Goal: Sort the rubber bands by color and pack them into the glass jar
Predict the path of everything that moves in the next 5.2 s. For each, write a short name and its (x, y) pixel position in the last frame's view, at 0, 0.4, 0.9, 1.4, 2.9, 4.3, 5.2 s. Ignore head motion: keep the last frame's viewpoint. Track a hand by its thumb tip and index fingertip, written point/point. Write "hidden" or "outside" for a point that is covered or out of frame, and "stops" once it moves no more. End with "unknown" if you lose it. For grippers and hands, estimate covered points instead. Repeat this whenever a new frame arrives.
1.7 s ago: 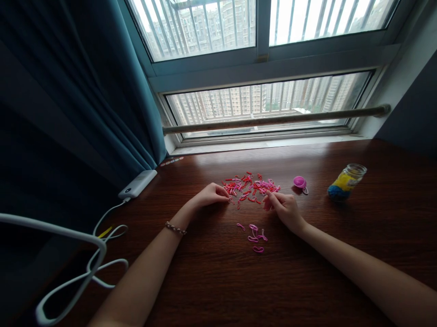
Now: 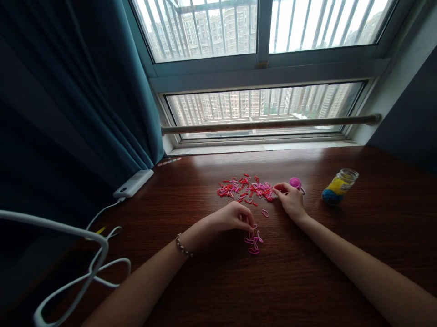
left hand: (256, 232)/(253, 229) (254, 232)/(257, 222) (248, 207)/(236, 219) (253, 211)/(248, 226) (239, 194)/(238, 193) (210, 204)/(213, 206) (228, 190)/(229, 189)
right hand: (273, 188)/(274, 189) (275, 186)/(278, 187) (261, 210)/(261, 213) (258, 209)/(262, 220) (272, 194)/(262, 189) (256, 227)/(252, 229) (266, 196)/(261, 196)

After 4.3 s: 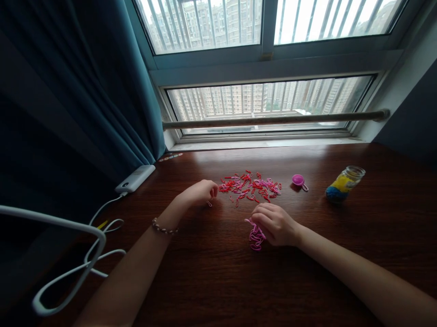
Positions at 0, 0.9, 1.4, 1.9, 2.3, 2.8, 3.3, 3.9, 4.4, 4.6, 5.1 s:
pale pink paper clip: hidden hidden hidden hidden hidden (250, 207) (267, 221) stops
pink paper clip: hidden hidden hidden hidden hidden hidden hidden (275, 188) (258, 199) (253, 208) (256, 222)
left hand: (211, 200)/(215, 202) (229, 186)/(230, 185) (223, 187)/(224, 188) (221, 183)/(221, 182) (222, 182)/(222, 183) (249, 207)/(251, 207) (233, 187)/(234, 193) (219, 186)/(221, 185) (223, 186)/(222, 186) (223, 186)/(221, 187) (221, 182)/(218, 183)
right hand: (258, 224)/(253, 225) (268, 192)/(263, 192) (260, 203)/(250, 199) (263, 197)/(260, 197) (255, 215)/(256, 213) (279, 186)/(277, 182) (276, 186)/(276, 184) (274, 185)/(273, 184) (263, 203)/(257, 200) (260, 215)/(252, 212) (258, 224)/(250, 220)

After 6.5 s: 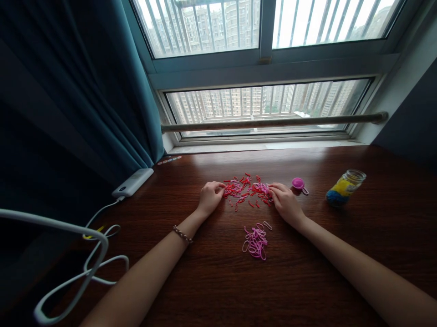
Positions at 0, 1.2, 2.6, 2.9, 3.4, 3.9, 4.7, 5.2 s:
bright pink paper clip: hidden hidden hidden (231, 191) (250, 205) hidden hidden hidden
left hand: (224, 189)/(226, 188) (228, 191)/(229, 193) (234, 196)/(236, 196) (232, 193)/(232, 194) (246, 206)/(247, 206) (247, 205)/(248, 205) (240, 200)/(244, 200) (236, 196)/(237, 196)
right hand: (271, 192)/(266, 190) (267, 204)/(260, 200) (276, 189)/(273, 190) (263, 219)/(255, 217) (273, 193)/(273, 188) (272, 193)/(270, 191) stops

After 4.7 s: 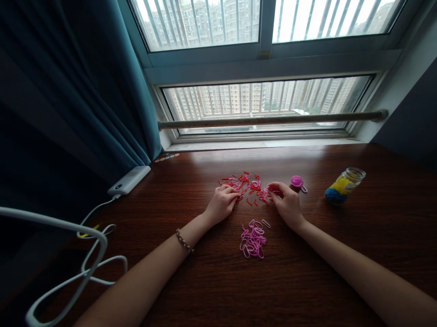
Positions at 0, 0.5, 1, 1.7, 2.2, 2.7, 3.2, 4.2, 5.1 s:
left hand: (238, 198)/(243, 198) (234, 195)/(235, 194) (235, 196)/(236, 196) (235, 196)/(234, 197) (250, 215)/(249, 217) (235, 199)/(230, 200) (232, 192)/(231, 194) (258, 226)/(259, 226) (234, 192)/(237, 188)
right hand: (269, 191)/(268, 187) (268, 192)/(267, 188) (265, 196)/(262, 194) (254, 217)/(254, 223) (274, 188)/(271, 186) (272, 190)/(265, 187) (275, 188)/(267, 184) (266, 195)/(260, 190) (265, 195)/(259, 196)

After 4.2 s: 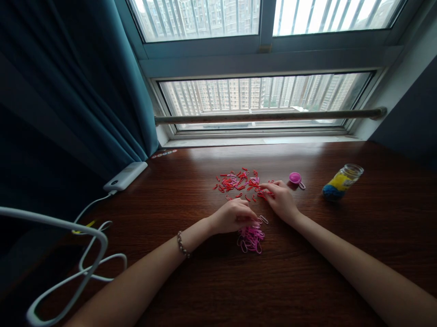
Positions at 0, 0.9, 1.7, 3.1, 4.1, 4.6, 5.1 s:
left hand: (256, 222)/(257, 222) (232, 188)/(236, 184) (230, 187)/(235, 183) (224, 183)/(227, 180) (222, 179)/(222, 178) (249, 205)/(249, 204) (255, 220)/(255, 218)
right hand: (264, 192)/(259, 187) (263, 192)/(257, 192) (247, 226)/(239, 212) (275, 187)/(269, 184) (270, 186)/(268, 186) (269, 189)/(265, 189) (271, 184)/(270, 182)

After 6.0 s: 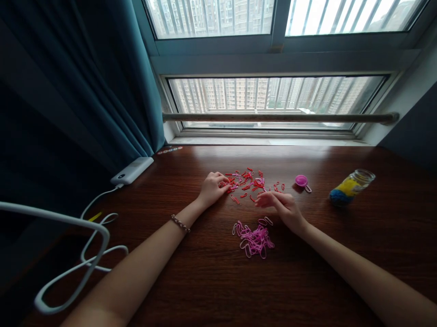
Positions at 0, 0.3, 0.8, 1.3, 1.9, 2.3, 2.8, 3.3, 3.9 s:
left hand: (230, 185)/(229, 184) (230, 186)/(231, 186) (227, 181)/(227, 181) (224, 178)/(226, 173) (229, 179)/(229, 181) (249, 208)/(250, 209) (225, 182)/(225, 182) (225, 180)/(224, 180) (245, 196)/(246, 196)
right hand: (269, 197)/(259, 200) (275, 187)/(269, 185) (267, 195)/(260, 191) (269, 193)/(261, 189) (269, 202)/(262, 204) (267, 189)/(262, 183) (267, 183)/(261, 180) (262, 200)/(251, 194) (263, 186)/(257, 180)

